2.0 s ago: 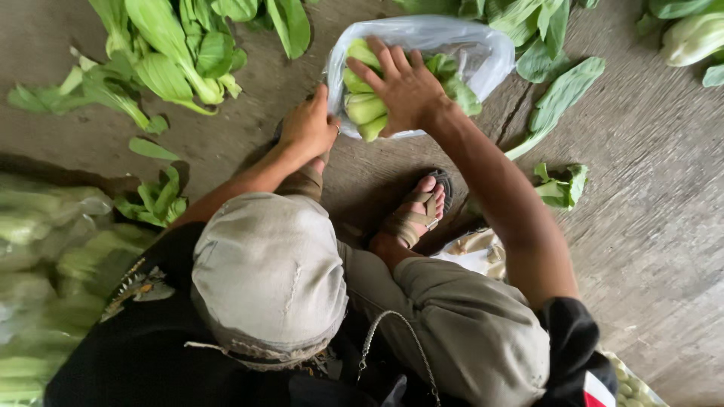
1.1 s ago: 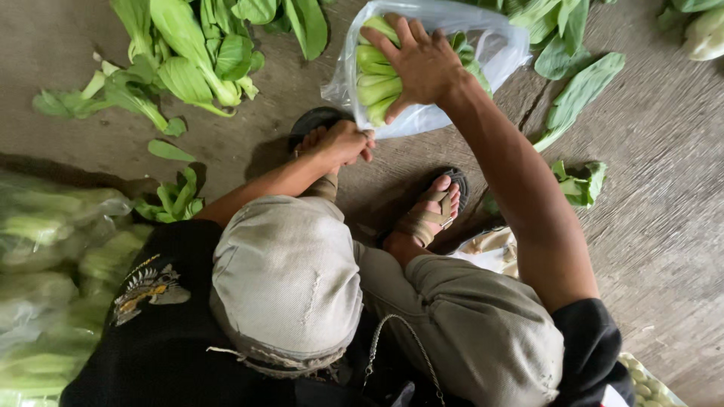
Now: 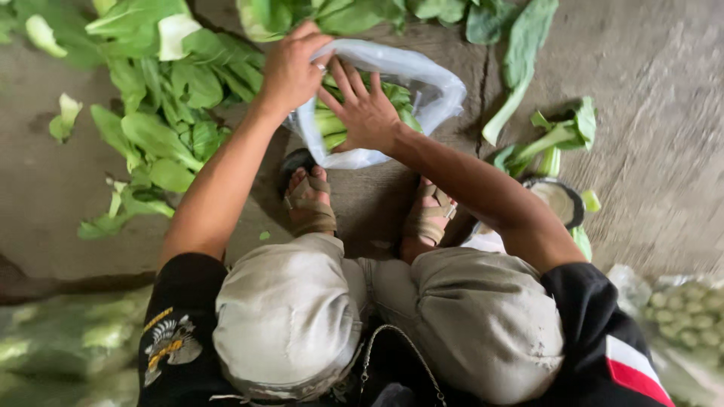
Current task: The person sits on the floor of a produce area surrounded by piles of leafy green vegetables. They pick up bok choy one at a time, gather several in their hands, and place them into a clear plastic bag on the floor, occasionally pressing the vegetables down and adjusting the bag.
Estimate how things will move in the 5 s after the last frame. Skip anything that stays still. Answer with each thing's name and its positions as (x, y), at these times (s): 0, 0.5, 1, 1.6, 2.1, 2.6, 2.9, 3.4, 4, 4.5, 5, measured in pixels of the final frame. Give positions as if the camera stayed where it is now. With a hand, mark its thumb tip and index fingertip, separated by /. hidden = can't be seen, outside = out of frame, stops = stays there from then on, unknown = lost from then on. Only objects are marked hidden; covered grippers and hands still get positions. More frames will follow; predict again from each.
clear plastic bag: (379, 102) (367, 102) (366, 108) (358, 114) (345, 118) stops
bok choy with thick pale base: (164, 141) (164, 141) (164, 141) (164, 141) (164, 141) (177, 147) (307, 74) outside (539, 31) (394, 93) (379, 102)
bok choy with broad light green leaves: hidden hidden hidden hidden hidden hidden hidden (137, 142) (148, 105) (377, 123) (354, 128)
left hand: (328, 50)/(330, 38) (393, 153)/(411, 133) (389, 121)/(405, 96) (385, 169)/(417, 144) (252, 173)/(247, 166) (244, 169)/(218, 149) (376, 121)/(360, 71) (156, 171)/(116, 161) (150, 131)/(66, 78) (361, 151)/(381, 74) (361, 132)/(374, 83)
right hand: (333, 152)/(315, 81) (438, 144)/(430, 115) (446, 159)/(437, 137) (419, 102)/(424, 75) (408, 133)/(398, 121) (375, 169)/(364, 155) (354, 122)/(345, 107) outside (564, 7)/outside (412, 129)/(422, 67) (344, 158)/(382, 63)

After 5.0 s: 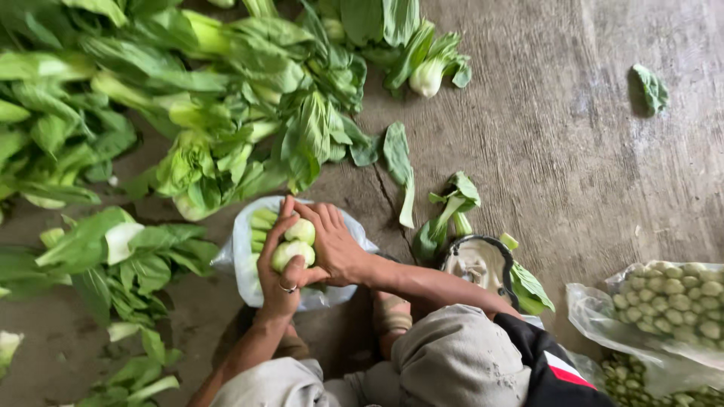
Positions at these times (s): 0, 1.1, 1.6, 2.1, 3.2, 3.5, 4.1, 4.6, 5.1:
bok choy with thick pale base: (300, 232) (388, 183) (350, 201) (319, 217) (262, 225) (283, 227) (296, 215) (286, 230) (276, 245)
bok choy with broad light green leaves: (292, 257) (437, 171) (394, 198) (360, 214) (322, 258) (351, 247) (360, 238) (350, 260) (340, 283)
slender bok choy: hidden hidden (126, 233) hidden (290, 245) (317, 240) (331, 227) (319, 248) (308, 271)
small bok choy: hidden (47, 338) (47, 338) (47, 338) (47, 338) (47, 338) (81, 302) (155, 275) (203, 249)
long bok choy leaf: hidden (170, 246) (191, 194) (208, 231) stops
left hand: (295, 258)/(295, 218) (245, 256)/(255, 239) (209, 230)/(177, 209) unknown
right hand: (293, 284)/(298, 202) (422, 167)/(423, 120) (385, 195)/(381, 148) (344, 220)/(347, 168) (300, 291)/(313, 179) (327, 251)/(328, 159) (351, 258)/(340, 169) unknown

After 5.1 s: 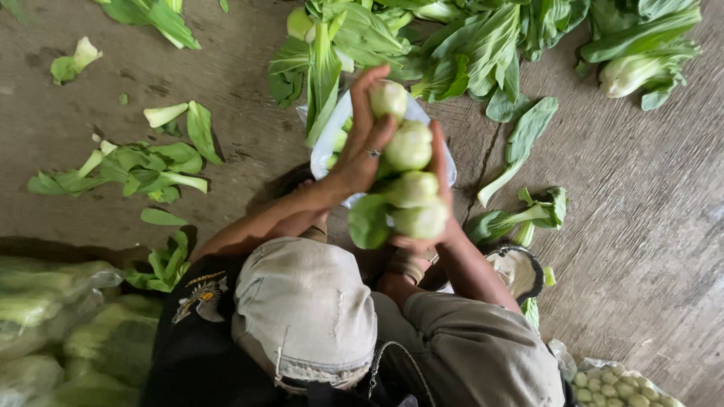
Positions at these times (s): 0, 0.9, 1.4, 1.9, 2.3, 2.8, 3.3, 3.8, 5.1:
clear plastic bag: (373, 147) (373, 147) (373, 147) (373, 147) (376, 149) (373, 158) (381, 159) (387, 161) (423, 147)
bok choy with thick pale base: (407, 145) (434, 156) (368, 106) (342, 127) (393, 166) (376, 173) (390, 166) (390, 166) (428, 141)
bok choy with broad light green leaves: (419, 218) (425, 223) (349, 136) (301, 156) (370, 197) (358, 188) (365, 175) (371, 180) (418, 166)
slender bok choy: (412, 189) (410, 195) (341, 127) (304, 124) (371, 178) (361, 173) (360, 163) (365, 158) (406, 129)
small bok choy: (387, 102) (460, 113) (440, 101) (408, 139) (435, 160) (416, 164) (422, 156) (423, 151) (462, 127)
left hand: (389, 117)/(381, 65) (428, 231)/(414, 118) (403, 180)/(390, 95) (333, 199)/(362, 147) (345, 206)/(401, 146) (368, 184)/(414, 180) (386, 205)/(416, 176) (407, 200)/(408, 190) (381, 135)/(381, 118)

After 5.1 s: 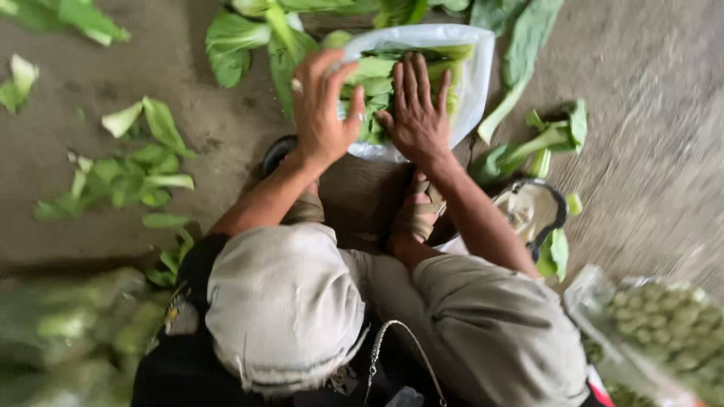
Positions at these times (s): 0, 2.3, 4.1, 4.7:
clear plastic bag: (413, 90) (416, 108) stops
slender bok choy: (390, 74) (421, 90) (421, 90) hidden
dark-leaved bok choy: hidden hidden (493, 40) (436, 90)
small pale-stemmed bok choy: hidden outside (303, 81) (325, 138)
left hand: (359, 90)/(353, 71) outside (296, 19)/(286, 23) (341, 127)/(327, 111)
right hand: (380, 113)/(407, 64) outside (484, 41)/(489, 9) (378, 120)/(361, 91)

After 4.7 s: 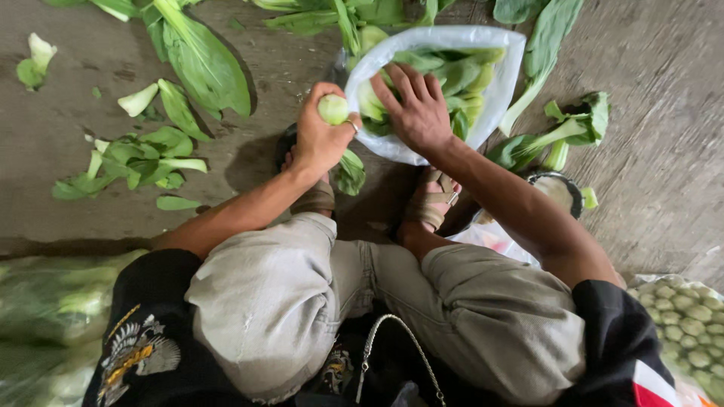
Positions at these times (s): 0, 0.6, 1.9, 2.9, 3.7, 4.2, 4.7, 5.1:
clear plastic bag: (433, 93) (433, 93) (414, 73) (406, 81) stops
dark-leaved bok choy: (452, 77) (444, 47) (444, 47) (444, 47) (444, 47) (444, 47) hidden hidden
small pale-stemmed bok choy: (337, 124) (328, 70) (383, 53) (383, 42) stops
plump bok choy: hidden hidden hidden outside hidden hidden outside (437, 96)
large pale bok choy: hidden hidden hidden hidden hidden outside outside (447, 40)
left hand: (354, 114)/(340, 97) (313, 50)/(321, 19) (355, 14)/(354, 8) (285, 6)/(269, 1) unknown
right hand: (392, 107)/(375, 77) (392, 138)/(387, 80) (366, 62)/(360, 48) (458, 38)/(456, 34) unknown

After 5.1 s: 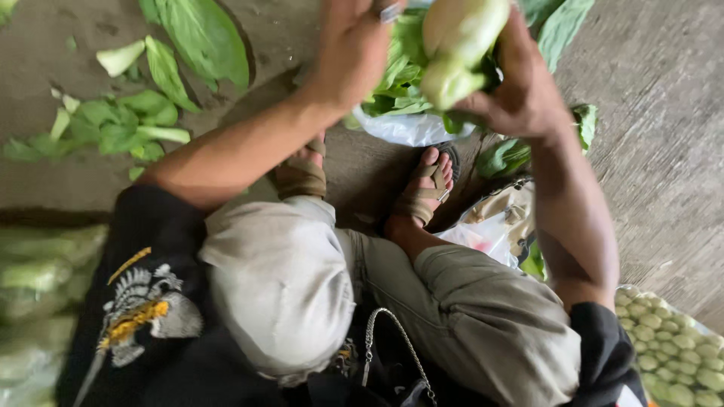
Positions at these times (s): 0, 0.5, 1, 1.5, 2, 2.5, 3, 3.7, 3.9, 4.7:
clear plastic bag: (409, 90) (415, 65) (410, 72) (403, 67) (404, 62) (406, 72) (406, 70) (412, 87) (405, 93) (397, 91)
plump bok choy: (450, 81) (403, 119) (378, 114) (374, 108) (376, 106) (377, 119) (370, 113) (374, 126) stops
large pale bok choy: (466, 25) (434, 96) (385, 88) (387, 86) (387, 82) (383, 94) (390, 87) (393, 104) (394, 109) (363, 92)
left hand: outside/(390, 21) (363, 135)/(367, 140) (340, 150)/(339, 157) (350, 161)/(346, 163) (358, 154)/(352, 161) (350, 139)/(338, 153) (372, 159)/(361, 164) (388, 170)/(367, 183) (361, 150)/(335, 150) (335, 41)/(327, 30)
right hand: (432, 102)/outside (405, 141)/(380, 112) (376, 130)/(360, 103) (356, 112)/(360, 81) (365, 127)/(372, 91) (354, 111)/(367, 95) (371, 140)/(354, 118) (377, 163)/(363, 140) (422, 139)/(415, 121) (383, 91)/(364, 75)

